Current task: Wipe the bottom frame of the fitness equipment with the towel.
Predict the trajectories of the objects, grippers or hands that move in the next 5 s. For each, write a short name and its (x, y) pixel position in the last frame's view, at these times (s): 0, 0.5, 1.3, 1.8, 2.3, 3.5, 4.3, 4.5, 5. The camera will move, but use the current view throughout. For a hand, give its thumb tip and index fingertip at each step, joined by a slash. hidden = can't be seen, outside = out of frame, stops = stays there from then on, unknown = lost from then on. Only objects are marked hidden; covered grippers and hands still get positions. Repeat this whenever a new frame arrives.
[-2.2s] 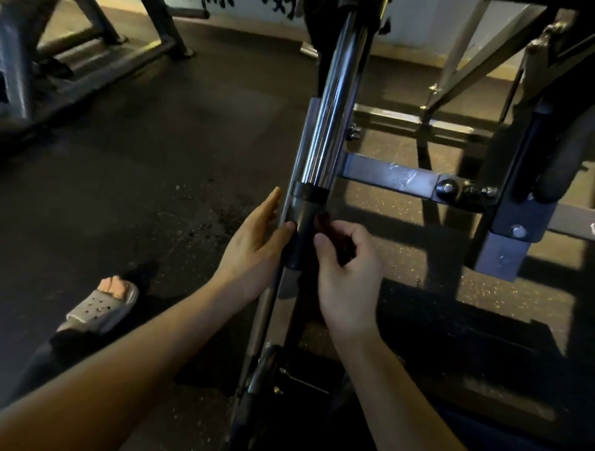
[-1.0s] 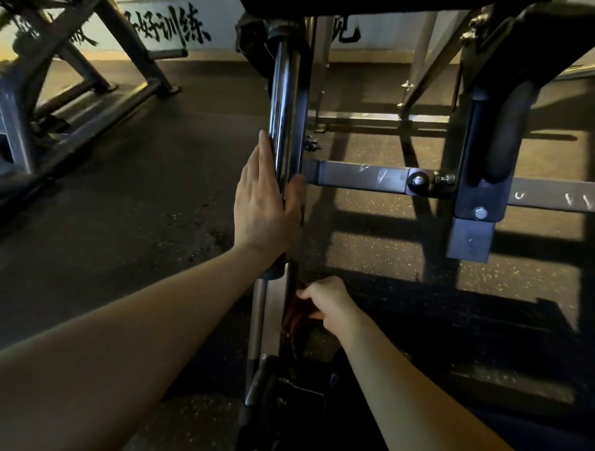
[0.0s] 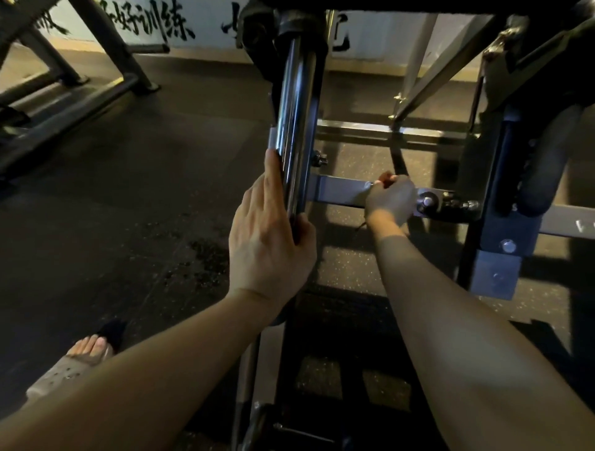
dark red towel: (386, 181) (399, 195) (339, 183) (343, 179) (345, 185) (327, 213) (536, 314) (518, 290) (499, 305)
left hand: (299, 214)/(265, 148) (300, 215)/(266, 147) (308, 218)/(264, 150) (315, 220)/(265, 148) (314, 220)/(267, 148) (309, 220)/(264, 148) (435, 253)/(434, 196) (466, 263)/(463, 234) (489, 232)/(473, 223)
right hand: (376, 183)/(388, 177) (398, 201)/(406, 194) (339, 193)/(344, 182) (343, 189)/(351, 177) (344, 194)/(348, 184) (328, 217)/(328, 209) (570, 309)/(567, 295) (533, 283)/(542, 274) (492, 306)/(492, 296)

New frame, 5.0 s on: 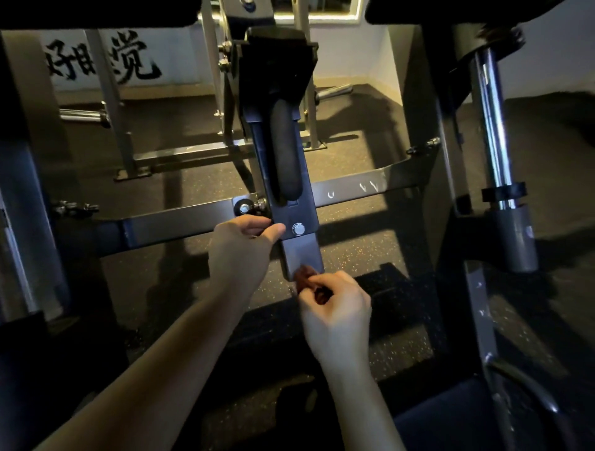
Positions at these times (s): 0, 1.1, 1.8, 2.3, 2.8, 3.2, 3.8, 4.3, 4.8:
dark red towel: (311, 283) (356, 216) (343, 180) (362, 182) (371, 182) (376, 184) (370, 185) (376, 186) (379, 173)
left hand: (281, 223)/(271, 218) (330, 168)/(334, 115) (326, 169)/(319, 149) (324, 169)/(316, 150) (322, 169)/(315, 146) (321, 169)/(317, 144) (321, 168)/(315, 148) (324, 166)/(311, 154) (322, 168)/(308, 160)
right hand: (307, 286)/(305, 276) (371, 200)/(369, 197) (341, 180)/(344, 177) (360, 185)/(363, 181) (367, 192)/(375, 185) (380, 198)/(382, 187) (365, 200)/(374, 182) (378, 198)/(379, 182) (382, 185)/(389, 166)

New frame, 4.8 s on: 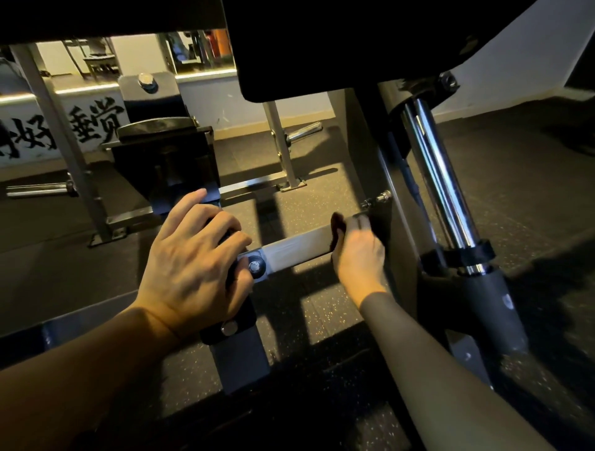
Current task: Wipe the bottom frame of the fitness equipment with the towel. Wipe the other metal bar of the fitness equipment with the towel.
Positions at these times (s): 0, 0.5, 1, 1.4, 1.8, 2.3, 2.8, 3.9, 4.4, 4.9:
dark red towel: (337, 228) (322, 233) (278, 254) (299, 294) (318, 332) hidden hidden hidden hidden hidden
left hand: (246, 254)/(235, 241) (247, 252)/(233, 246) (244, 254)/(230, 247) (245, 255)/(228, 250) (263, 286)/(241, 259) unknown
right hand: (343, 241)/(347, 219) (323, 265)/(317, 236) (286, 291)/(276, 256) (308, 290)/(304, 284) (335, 317)/(330, 305) unknown

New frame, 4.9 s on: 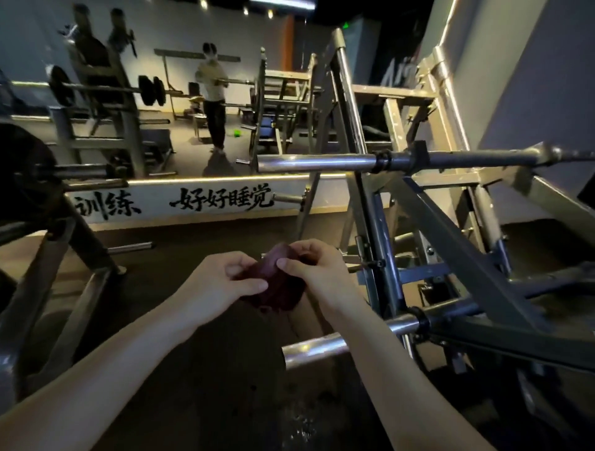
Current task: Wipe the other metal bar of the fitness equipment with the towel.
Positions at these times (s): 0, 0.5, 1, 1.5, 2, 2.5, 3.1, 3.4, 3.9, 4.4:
dark red towel: (276, 281) (271, 172) (294, 157) (303, 148) (321, 150) (349, 151) (350, 153) (363, 151) (364, 152) (284, 151)
left hand: (268, 282)/(269, 270) (264, 175)/(263, 167) (259, 162)/(271, 154) (260, 165)/(268, 155) (265, 148)/(291, 154) (283, 149)/(308, 156) (283, 149)/(309, 157) (283, 149)/(307, 154) (283, 147)/(309, 156) (268, 142)/(291, 152)
right hand: (279, 262)/(286, 247) (282, 167)/(283, 160) (297, 147)/(303, 136) (303, 142)/(304, 137) (320, 141)/(322, 138) (347, 140)/(350, 142) (348, 145)/(352, 143) (361, 141)/(365, 142) (364, 143)/(368, 142) (289, 141)/(290, 140)

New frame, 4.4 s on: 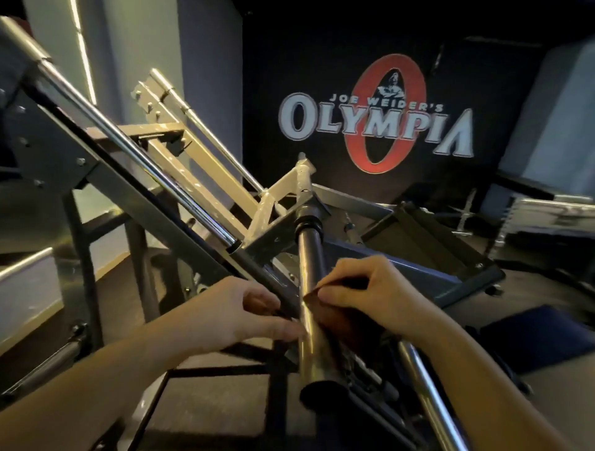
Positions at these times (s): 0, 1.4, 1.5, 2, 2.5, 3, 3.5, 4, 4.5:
dark red towel: (339, 316) (316, 304) (313, 294) (314, 278) (297, 237) (260, 265) (233, 255) (249, 261) (274, 246)
left hand: (299, 326)/(291, 302) (313, 304)/(329, 288) (312, 286)/(326, 274) (318, 272)/(328, 264) (300, 233)/(306, 235) (264, 255)/(270, 257) (230, 259)/(240, 248) (246, 256)/(244, 255) (260, 233)/(266, 223)
right hand: (320, 289)/(313, 287) (348, 321)/(336, 315) (352, 321)/(342, 314) (343, 303)/(335, 292) (306, 266)/(318, 258) (272, 249)/(281, 247) (237, 251)/(234, 248) (256, 253)/(261, 249) (286, 243)/(290, 238)

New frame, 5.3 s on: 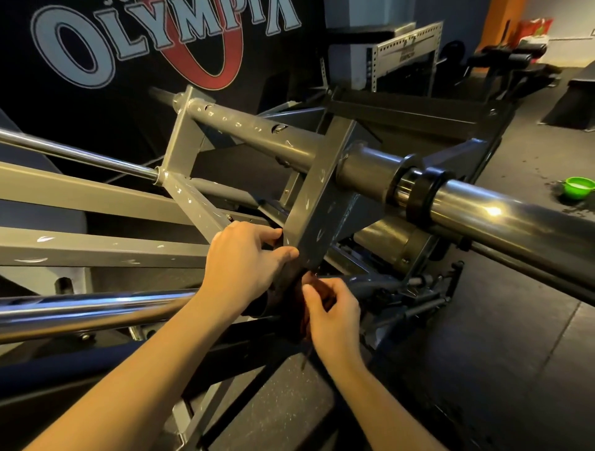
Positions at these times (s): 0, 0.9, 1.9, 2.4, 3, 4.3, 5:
dark red towel: (311, 302) (313, 309) (321, 319) (319, 258) (320, 253) (339, 239) (338, 350)
right hand: (304, 285)/(307, 280) (309, 278)/(310, 279) (308, 287)/(305, 284) (329, 230)/(329, 229) (329, 225)/(330, 225) (349, 206)/(361, 204) (332, 331)/(333, 326)

